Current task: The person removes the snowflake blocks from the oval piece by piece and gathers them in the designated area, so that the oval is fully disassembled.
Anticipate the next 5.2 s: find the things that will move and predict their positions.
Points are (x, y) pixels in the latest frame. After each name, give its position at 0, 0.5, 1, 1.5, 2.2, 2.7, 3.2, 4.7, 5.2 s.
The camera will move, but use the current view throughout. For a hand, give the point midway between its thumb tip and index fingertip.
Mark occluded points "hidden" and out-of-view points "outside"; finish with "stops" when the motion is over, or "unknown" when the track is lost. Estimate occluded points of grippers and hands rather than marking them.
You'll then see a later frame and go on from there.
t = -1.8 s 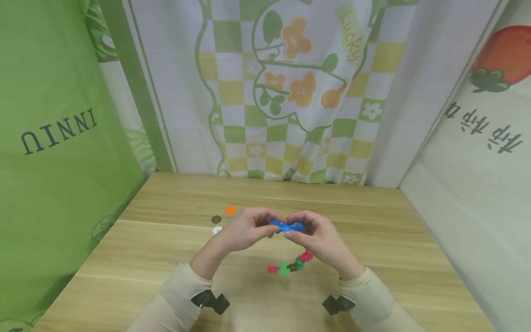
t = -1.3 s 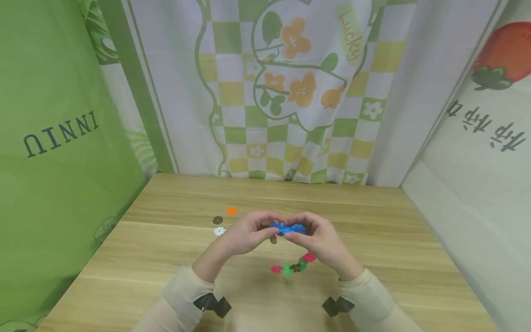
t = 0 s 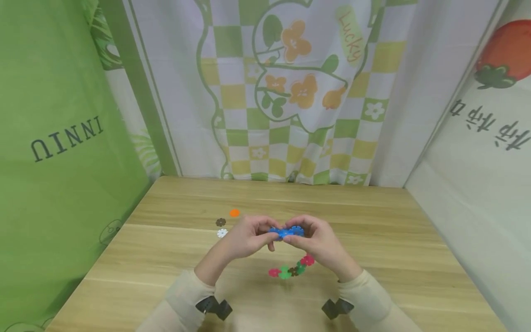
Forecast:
blue snowflake block: (275, 231) (275, 230) (272, 229) (263, 229) (235, 233) (230, 244) (227, 247) hidden hidden
left hand: (284, 234) (286, 236) (283, 234) (273, 230) (241, 230) (235, 241) (234, 244) (272, 234) (282, 237)

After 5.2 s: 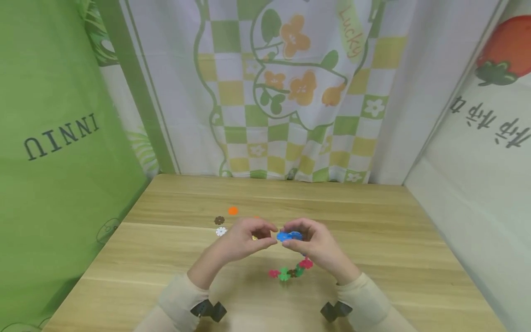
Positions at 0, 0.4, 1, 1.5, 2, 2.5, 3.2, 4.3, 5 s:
blue snowflake block: (282, 237) (281, 237) (275, 230) (276, 231) (278, 231) (277, 232) (279, 232) (251, 229) (220, 232)
left hand: (280, 236) (283, 238) (278, 232) (282, 233) (286, 233) (287, 234) (285, 235) (258, 229) (230, 231)

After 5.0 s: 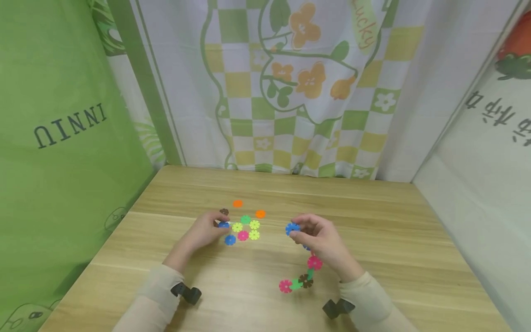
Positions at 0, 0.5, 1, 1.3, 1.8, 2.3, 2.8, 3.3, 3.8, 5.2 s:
chain of interlocked snowflake blocks: (315, 263) (316, 263) (316, 264) (318, 264) (316, 263) (312, 264) (310, 265) (309, 264) (308, 264) (300, 258)
left hand: (235, 224) (228, 229) (230, 229) (242, 227) (265, 230) (281, 230) (285, 227) (285, 225) (290, 229) (291, 224)

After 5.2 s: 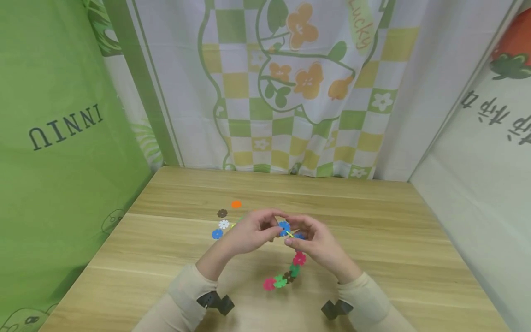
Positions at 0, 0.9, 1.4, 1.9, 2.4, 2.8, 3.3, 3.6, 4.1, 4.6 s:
chain of interlocked snowflake blocks: (300, 258) (309, 252) (311, 256) (312, 257) (313, 258) (312, 258) (311, 258) (309, 256) stops
blue snowflake block: (284, 228) (281, 228) (280, 234) (280, 234) (281, 235) (280, 235) (278, 235) (274, 233) (250, 220) (228, 215)
left hand: (290, 224) (288, 227) (286, 231) (289, 232) (288, 233) (288, 233) (286, 235) (283, 232) (258, 217) (235, 209)

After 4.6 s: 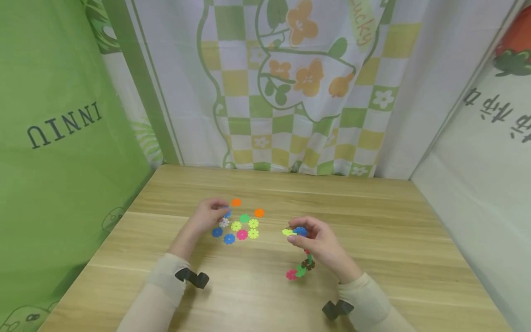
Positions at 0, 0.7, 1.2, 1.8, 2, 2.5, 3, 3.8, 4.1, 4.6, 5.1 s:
blue snowflake block: (227, 214) (214, 219) stops
left hand: (234, 208) (220, 212) (218, 214) (232, 210) (240, 210) (264, 214) (277, 222) (291, 235) (292, 233) (288, 229) (286, 230)

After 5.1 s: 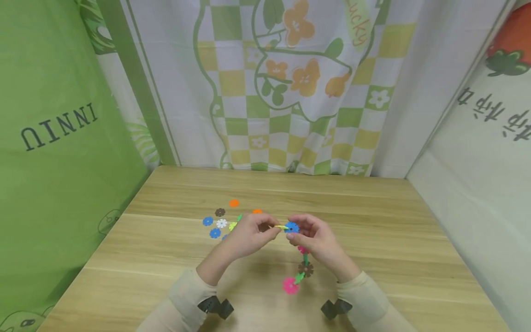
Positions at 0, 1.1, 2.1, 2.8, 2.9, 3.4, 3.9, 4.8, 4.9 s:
yellow snowflake block: (280, 227) (280, 227) (278, 227) (276, 225) (275, 224) (268, 224) (265, 226) stops
left hand: (284, 230) (288, 229) (287, 231) (283, 227) (282, 227) (277, 225) (273, 226) (269, 225) (269, 225)

